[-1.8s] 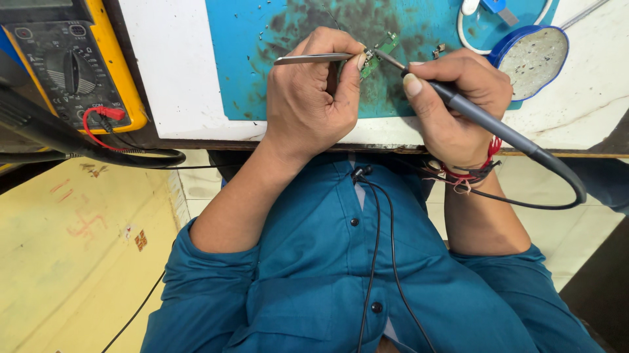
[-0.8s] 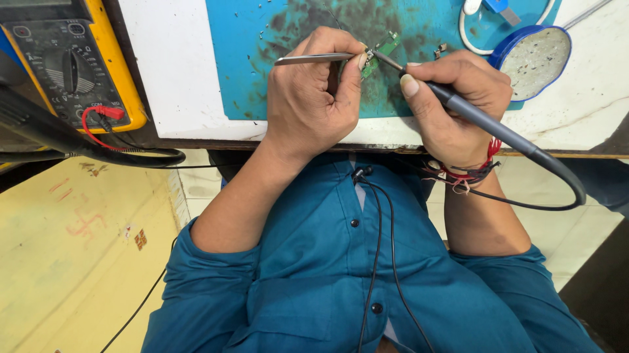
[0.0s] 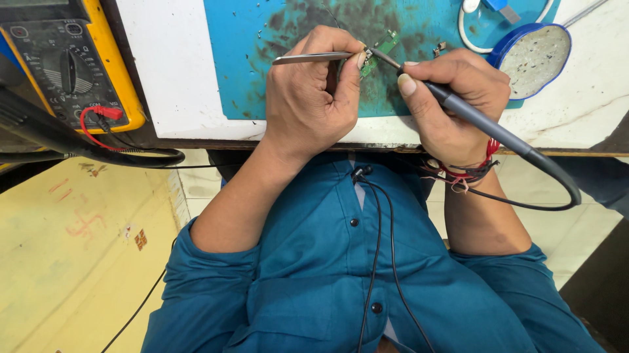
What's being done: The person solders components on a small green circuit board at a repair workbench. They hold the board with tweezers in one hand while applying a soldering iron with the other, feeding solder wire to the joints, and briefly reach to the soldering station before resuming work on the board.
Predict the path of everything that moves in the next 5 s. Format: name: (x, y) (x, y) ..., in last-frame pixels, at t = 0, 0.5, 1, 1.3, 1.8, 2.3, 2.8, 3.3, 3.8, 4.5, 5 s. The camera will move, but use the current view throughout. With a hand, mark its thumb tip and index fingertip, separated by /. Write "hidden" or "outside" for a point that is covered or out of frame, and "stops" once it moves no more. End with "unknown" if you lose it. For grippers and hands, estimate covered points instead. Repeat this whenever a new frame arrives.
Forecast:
grey soldering iron: (468, 113) (471, 111) (473, 110) (471, 110) (472, 109) (472, 112) (469, 113) (455, 133) (440, 136) stops
right hand: (405, 81)/(413, 68) (406, 77)/(414, 67) (406, 75)/(415, 67) (407, 77)/(416, 65) (409, 75)/(415, 64) (406, 77)/(413, 72) (407, 77)/(413, 68) (402, 92)/(419, 78) (394, 92)/(407, 88) stops

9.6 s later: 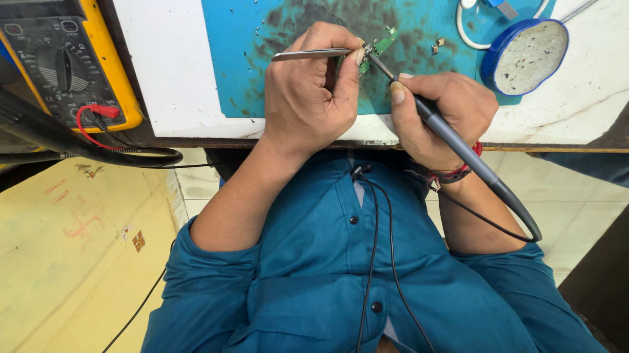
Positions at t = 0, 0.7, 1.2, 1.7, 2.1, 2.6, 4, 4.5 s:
grey soldering iron: (444, 129) (442, 130) (440, 131) (437, 131) (437, 131) (444, 134) (506, 161) (413, 132)
metal tweezers: (314, 53) (314, 53) (314, 54) (313, 54) (313, 53) (312, 53) (318, 48) (302, 61)
right hand: (395, 86)/(407, 82) (392, 87)/(405, 83) (391, 86)/(405, 85) (390, 86)/(403, 83) (390, 87)/(402, 83) (401, 89)/(412, 85) (446, 107)/(449, 102) (396, 82)/(397, 66)

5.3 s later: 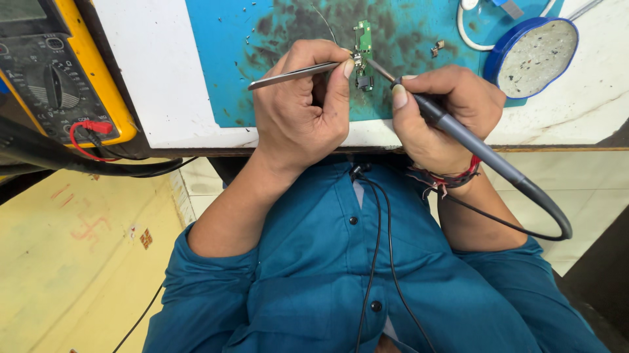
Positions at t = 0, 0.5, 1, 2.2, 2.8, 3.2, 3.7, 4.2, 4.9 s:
grey soldering iron: (460, 132) (453, 133) (444, 138) (470, 127) (462, 129) (459, 130) (456, 131) (451, 133) (449, 134)
right hand: (402, 88)/(414, 89) (391, 92)/(406, 84) (388, 97)/(401, 91) (416, 86)/(420, 74) (404, 85)/(412, 82) (398, 84)/(408, 86) (396, 86)/(408, 85) (395, 90)/(404, 88) (392, 87)/(403, 86)

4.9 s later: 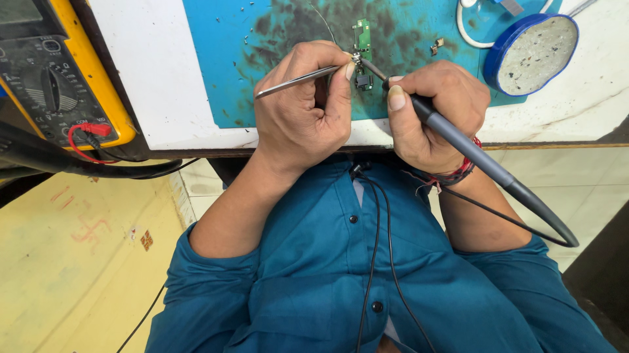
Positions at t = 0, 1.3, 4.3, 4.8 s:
metal tweezers: (303, 79) (303, 78) (228, 99) (227, 98)
left hand: (347, 65)/(341, 62) (345, 65)/(341, 59) (285, 85)/(292, 89) (287, 84)/(286, 72)

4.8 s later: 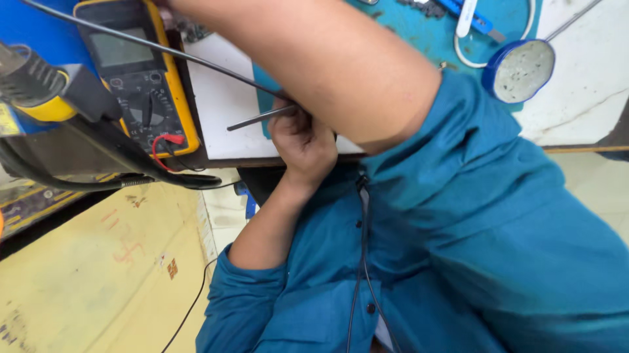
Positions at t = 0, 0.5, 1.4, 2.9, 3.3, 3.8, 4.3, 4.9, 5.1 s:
grey soldering iron: hidden hidden (466, 166) (458, 143) (462, 141) (455, 142) (455, 143) (446, 140) (412, 161)
metal tweezers: (272, 115) (305, 110) (322, 98) (333, 105) stops
left hand: (320, 103)/(319, 94) (343, 100)/(336, 93) (362, 90)/(357, 85) (368, 88)/(363, 84) stops

